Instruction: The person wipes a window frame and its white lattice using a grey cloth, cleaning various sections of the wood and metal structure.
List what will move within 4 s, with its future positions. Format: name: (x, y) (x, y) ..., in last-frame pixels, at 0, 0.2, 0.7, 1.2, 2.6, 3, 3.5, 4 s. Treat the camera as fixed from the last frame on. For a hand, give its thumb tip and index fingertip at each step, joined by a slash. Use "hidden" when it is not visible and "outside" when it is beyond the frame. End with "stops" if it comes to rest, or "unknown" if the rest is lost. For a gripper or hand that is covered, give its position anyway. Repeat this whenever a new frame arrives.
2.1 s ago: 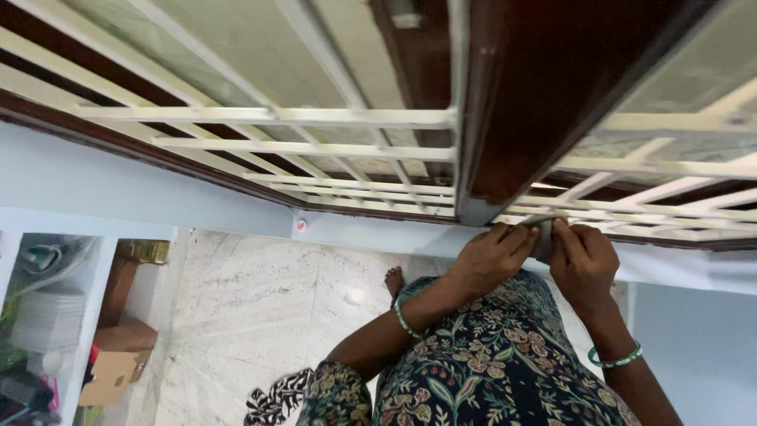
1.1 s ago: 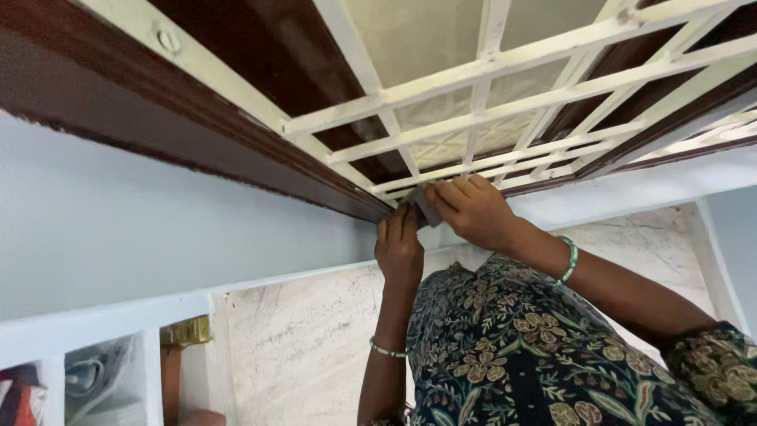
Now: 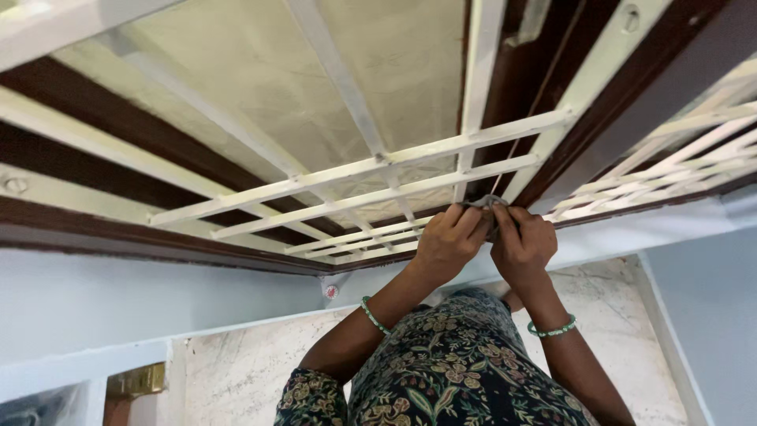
grey cloth: (490, 213) (467, 220) (362, 232) (286, 231) (422, 124) (232, 142) (149, 141) (320, 145)
left hand: (481, 232)/(485, 216) (450, 232)/(455, 211) (345, 251)/(347, 233) (279, 246)/(276, 248) (378, 153)/(390, 123) (210, 164)/(208, 132) (160, 161)/(146, 141) (312, 154)/(311, 141)
right hand: (504, 217)/(497, 204) (480, 217)/(474, 208) (376, 238)/(366, 226) (307, 233)/(289, 222) (471, 123)/(451, 107) (274, 165)/(252, 128) (194, 171)/(166, 138) (353, 167)/(339, 137)

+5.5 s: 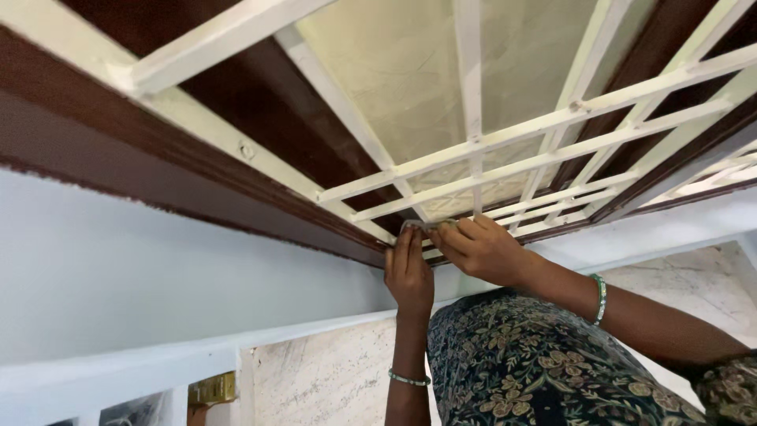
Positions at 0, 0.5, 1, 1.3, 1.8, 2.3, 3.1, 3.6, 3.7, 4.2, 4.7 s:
grey cloth: (422, 231) (483, 226) (565, 207) (507, 229) (416, 249) (451, 260) (507, 210) (647, 174) (669, 176) (573, 230) (553, 221)
left hand: (413, 250)/(417, 229) (473, 241)/(477, 231) (550, 237)/(562, 215) (493, 259)/(501, 232) (412, 274)/(413, 252) (454, 278)/(456, 259) (492, 239)/(501, 216) (602, 221)/(623, 195) (627, 218)/(640, 203) (544, 257)/(550, 242) (552, 230)/(550, 222)
right hand: (452, 248)/(438, 233) (513, 238)/(499, 221) (586, 213)/(578, 205) (529, 235)/(518, 223) (432, 263)/(422, 249) (464, 268)/(452, 255) (520, 217)/(514, 205) (670, 167)/(666, 163) (698, 169)/(687, 165) (603, 228)/(596, 224) (576, 228)/(563, 219)

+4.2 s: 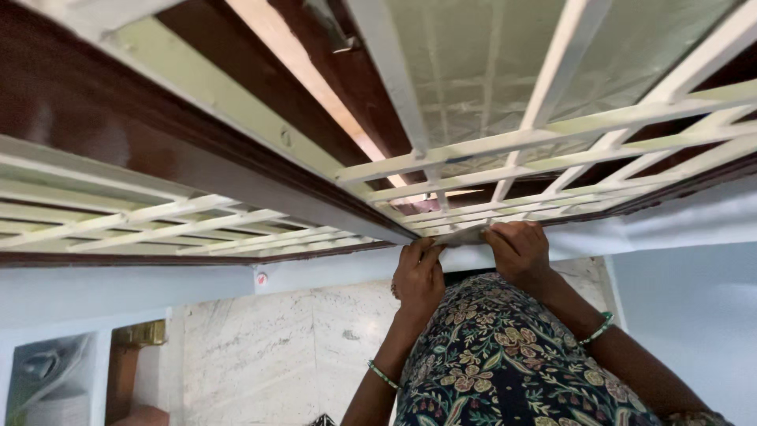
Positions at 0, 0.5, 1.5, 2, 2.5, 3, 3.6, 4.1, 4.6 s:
grey cloth: (464, 237) (448, 225) (460, 236) (478, 250) (493, 225) (502, 228) (546, 231) (549, 231) (525, 265)
left hand: (434, 258)/(442, 244) (444, 233)/(444, 225) (453, 261)/(453, 243) (473, 274)/(473, 261) (489, 249)/(486, 228) (501, 245)/(493, 221) (542, 358)/(535, 340) outside (516, 291)/(498, 242)
right hand: (490, 239)/(483, 234) (468, 236)/(456, 224) (476, 239)/(473, 229) (499, 250)/(492, 241) (503, 227)/(496, 216) (511, 224)/(510, 214) (577, 226)/(578, 213) (556, 217)/(557, 206) (549, 260)/(541, 243)

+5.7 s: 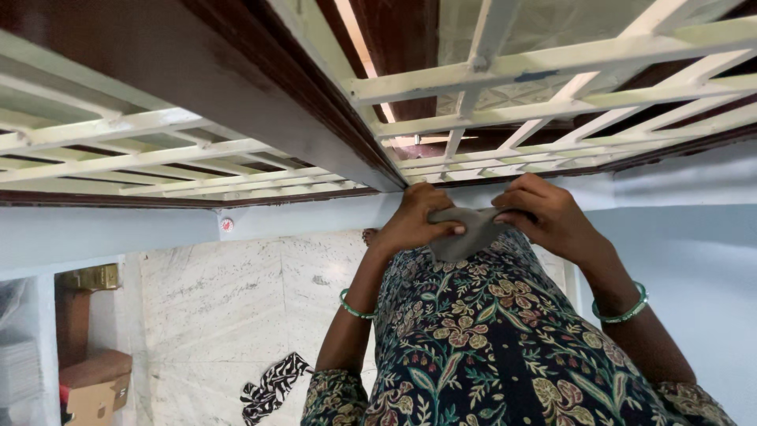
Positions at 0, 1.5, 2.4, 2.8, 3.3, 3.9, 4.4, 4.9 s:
grey cloth: (466, 232) (476, 170) (466, 197) (473, 192) (464, 165) (448, 165) (454, 169) (455, 172)
left hand: (459, 228)/(449, 217) (449, 170)/(446, 170) (451, 172)/(449, 164) (450, 175)/(443, 171) (444, 170)/(439, 165) (433, 158)/(437, 144) (437, 163)/(443, 147) (447, 159)/(448, 163)
right hand: (500, 223)/(496, 206) (497, 169)/(508, 160) (499, 202)/(496, 191) (488, 198)/(491, 194) (482, 166)/(483, 152) (457, 156)/(453, 151) (461, 154)/(459, 156) (461, 151)/(458, 151)

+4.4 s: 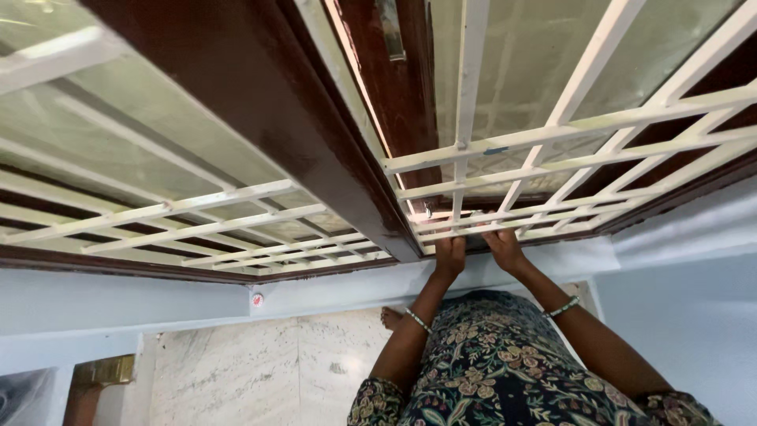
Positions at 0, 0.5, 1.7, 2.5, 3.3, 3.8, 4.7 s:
grey cloth: (474, 239) (475, 242) (466, 240) (448, 251) (490, 235) (497, 242) (487, 237)
left hand: (459, 234)/(463, 219) (467, 230)/(468, 234) (454, 235)/(458, 234) (438, 265)/(432, 256) (477, 236)/(464, 216) (485, 235)/(485, 221) (477, 230)/(475, 224)
right hand: (480, 226)/(478, 228) (480, 223)/(478, 223) (470, 226)/(472, 229) (461, 233)/(471, 233) (495, 230)/(492, 215) (498, 233)/(495, 225) (490, 229)/(493, 216)

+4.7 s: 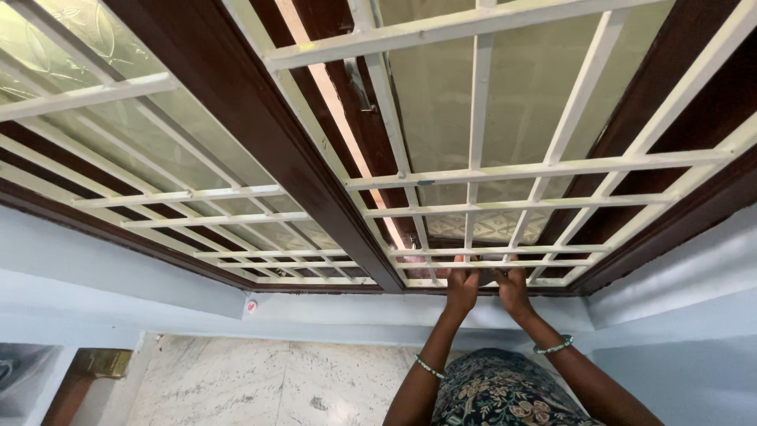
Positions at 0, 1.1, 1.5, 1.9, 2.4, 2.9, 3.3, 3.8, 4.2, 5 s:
grey cloth: (486, 275) (490, 278) (490, 278) (484, 279) (545, 296) (528, 278) (531, 272) (529, 278) (532, 279) (524, 294)
left hand: (477, 267)/(476, 261) (479, 273)/(478, 261) (481, 269)/(482, 264) (470, 281)/(463, 274) (512, 293)/(508, 283) (514, 269)/(509, 254) (520, 265)/(517, 263) (517, 274)/(516, 270) (519, 269)/(518, 260) (504, 302)/(497, 302)
right hand: (490, 268)/(493, 256) (488, 274)/(488, 263) (491, 268)/(492, 258) (498, 277)/(505, 270) (560, 301)/(569, 296) (537, 264)/(532, 258) (542, 276)/(541, 261) (536, 275)/(535, 262) (541, 272)/(536, 259) (548, 302)/(552, 298)

